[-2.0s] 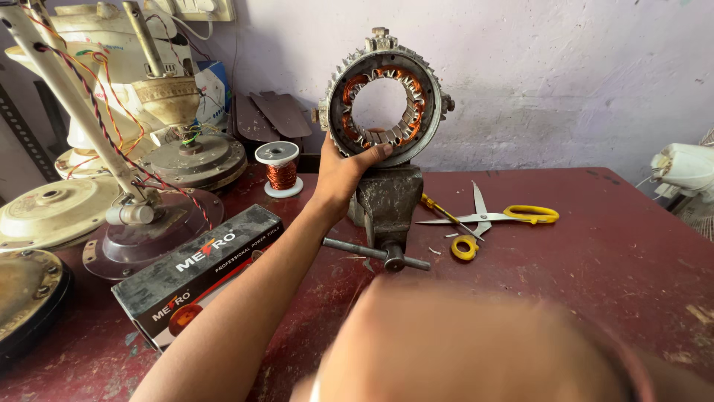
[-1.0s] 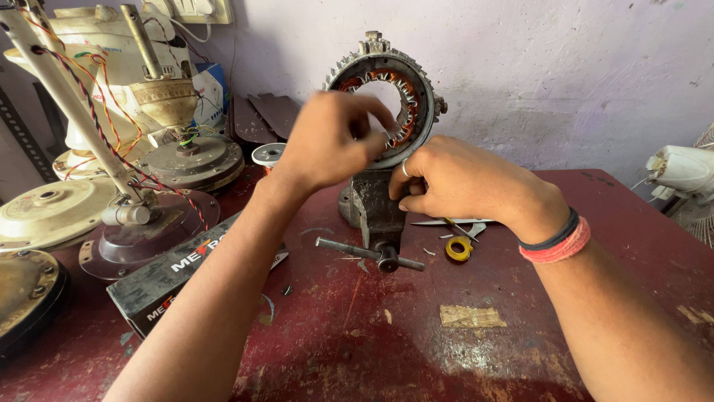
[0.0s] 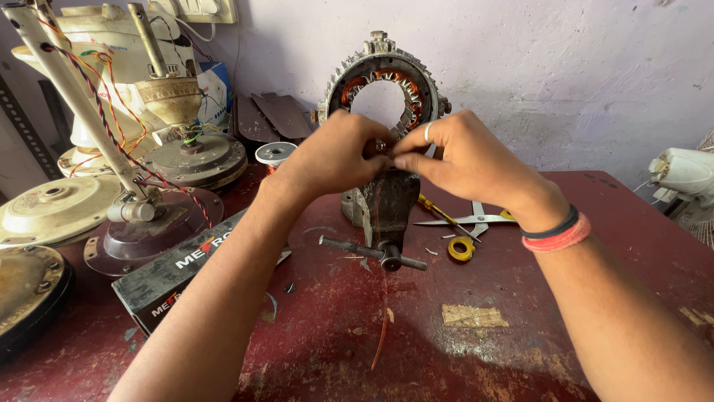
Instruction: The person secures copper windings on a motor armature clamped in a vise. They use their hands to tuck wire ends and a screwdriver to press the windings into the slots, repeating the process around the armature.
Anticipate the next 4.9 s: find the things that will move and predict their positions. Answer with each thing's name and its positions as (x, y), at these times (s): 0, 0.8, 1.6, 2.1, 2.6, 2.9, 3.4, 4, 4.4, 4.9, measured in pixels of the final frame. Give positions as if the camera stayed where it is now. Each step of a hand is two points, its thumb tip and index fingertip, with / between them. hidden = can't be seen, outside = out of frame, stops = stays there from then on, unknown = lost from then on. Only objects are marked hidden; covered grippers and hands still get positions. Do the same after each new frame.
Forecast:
thin copper wire strand: (380, 240) (385, 230) (376, 243) (400, 253) (427, 252) (425, 252) (424, 253) (419, 249) (424, 251) (416, 249)
left hand: (385, 160)/(392, 150) (385, 151)/(381, 150) (376, 142)/(376, 136) (381, 142)/(373, 138) (379, 151)/(382, 130) (368, 146)/(389, 124) (363, 146)/(382, 131) (316, 76)/(325, 75) (290, 81)/(334, 98) (321, 84)/(374, 110)
right hand: (400, 164)/(392, 155) (402, 133)/(397, 127) (382, 159)/(401, 176) (402, 144)/(402, 153) (413, 123)/(409, 118) (408, 130)/(402, 121) (409, 124)/(407, 120) (408, 124)/(408, 123) (402, 128)/(399, 126) (396, 130)/(394, 132)

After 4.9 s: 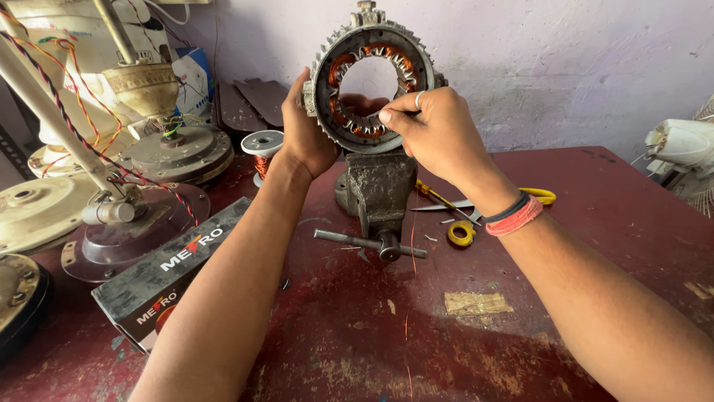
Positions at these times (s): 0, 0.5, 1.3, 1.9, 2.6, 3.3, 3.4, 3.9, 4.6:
thin copper wire strand: (413, 240) (409, 240) (406, 241) (410, 241) (423, 239) (415, 241) (416, 242) (430, 256) (434, 269)
left hand: (302, 67)/(361, 93) (311, 73)/(348, 81) (310, 78)/(343, 83) (301, 69)/(350, 66) (302, 68)/(355, 68) (305, 70)/(364, 88) (306, 70)/(365, 90) (305, 67)/(361, 86) (299, 71)/(358, 94)
right hand: (386, 114)/(384, 116) (375, 117)/(374, 122) (375, 120)/(376, 124) (373, 115)/(373, 131) (390, 99)/(391, 115) (388, 112)/(392, 108) (387, 116)/(386, 110) (385, 134)/(382, 126) (381, 139)/(381, 135)

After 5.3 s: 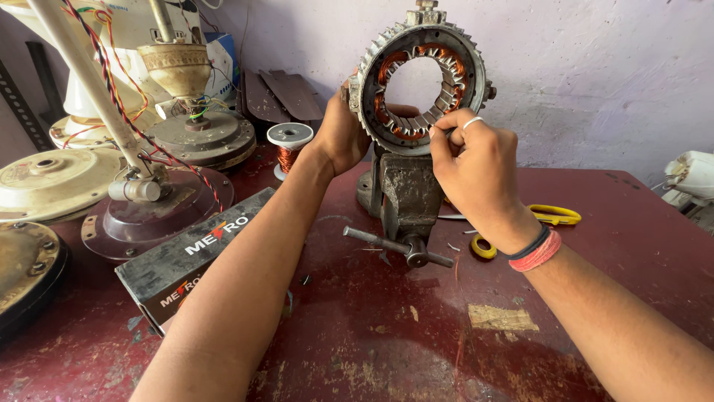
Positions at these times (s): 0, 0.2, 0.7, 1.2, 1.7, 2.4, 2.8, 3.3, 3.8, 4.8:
thin copper wire strand: (457, 266) (459, 265) (447, 268) (463, 270) (476, 271) (481, 279) (419, 236) (410, 264) (396, 251) hidden
left hand: (356, 72)/(405, 90) (354, 73)/(405, 89) (366, 87)/(410, 108) (367, 92)/(398, 100) (348, 95)/(394, 85) (419, 141)/(389, 89) (419, 138)/(388, 93) stops
right hand: (434, 129)/(438, 131) (434, 129)/(441, 134) (436, 132)/(441, 136) (446, 141)/(447, 144) (447, 149)/(450, 154) (472, 166)/(451, 165) (439, 186)/(444, 182) (422, 211)/(429, 210) (420, 183)/(440, 193) (522, 48)/(517, 57)

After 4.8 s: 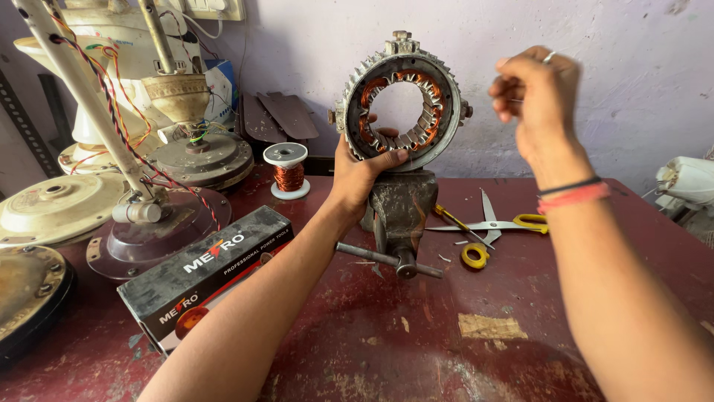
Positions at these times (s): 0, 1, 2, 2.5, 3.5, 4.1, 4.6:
thin copper wire strand: hidden (412, 233) (412, 232) (417, 234) (413, 241) (452, 248) (443, 283)
left hand: (403, 157)/(375, 117) (402, 155)/(378, 121) (406, 157)/(385, 129) (407, 159)/(383, 127) (407, 158)/(384, 129) (406, 156)/(387, 135) (406, 156)/(391, 136)
right hand: (497, 71)/(493, 79) (398, 125)/(387, 124) (499, 91)/(430, 96) (414, 146)/(417, 120) (414, 206)/(425, 210) (460, 197)/(461, 216) (426, 248)/(429, 266)

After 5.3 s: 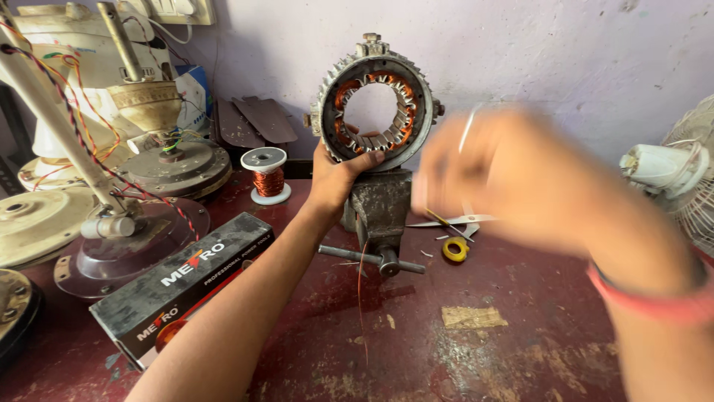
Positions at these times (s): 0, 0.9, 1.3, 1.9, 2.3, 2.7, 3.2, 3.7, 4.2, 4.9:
thin copper wire strand: (361, 257) (378, 257) (376, 257) (376, 256) (372, 259) (366, 250) (353, 257) (338, 277) (374, 260) (390, 256)
right hand: (452, 209)/(460, 201) (394, 147)/(394, 126) (395, 146)/(394, 127) (397, 152)/(396, 128) (418, 141)/(434, 151) (379, 222)/(373, 213) (376, 215)/(405, 222) (371, 244)/(387, 245) (423, 111)/(443, 58) (395, 149)/(395, 119)

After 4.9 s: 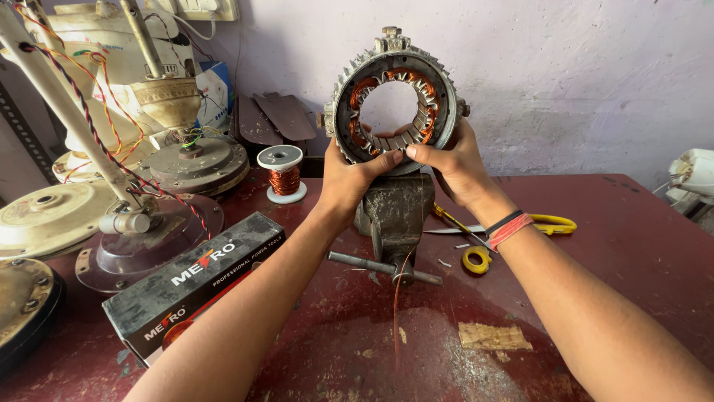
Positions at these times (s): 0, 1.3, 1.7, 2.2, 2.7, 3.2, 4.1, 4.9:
thin copper wire strand: (403, 266) (384, 272) (389, 266) (390, 265) (395, 266) (387, 274) (390, 264) hidden
yellow-handled screwdriver: (459, 224) (459, 224) (459, 224) (459, 224) (459, 224) (459, 224) (558, 46) (492, 82)
right hand: (412, 151)/(414, 119) (430, 131)/(419, 110) (425, 136)/(411, 116) (413, 147)/(418, 117) (411, 151)/(414, 120) (452, 175)/(446, 175) (523, 67)/(545, 45) (454, 113)/(462, 92)

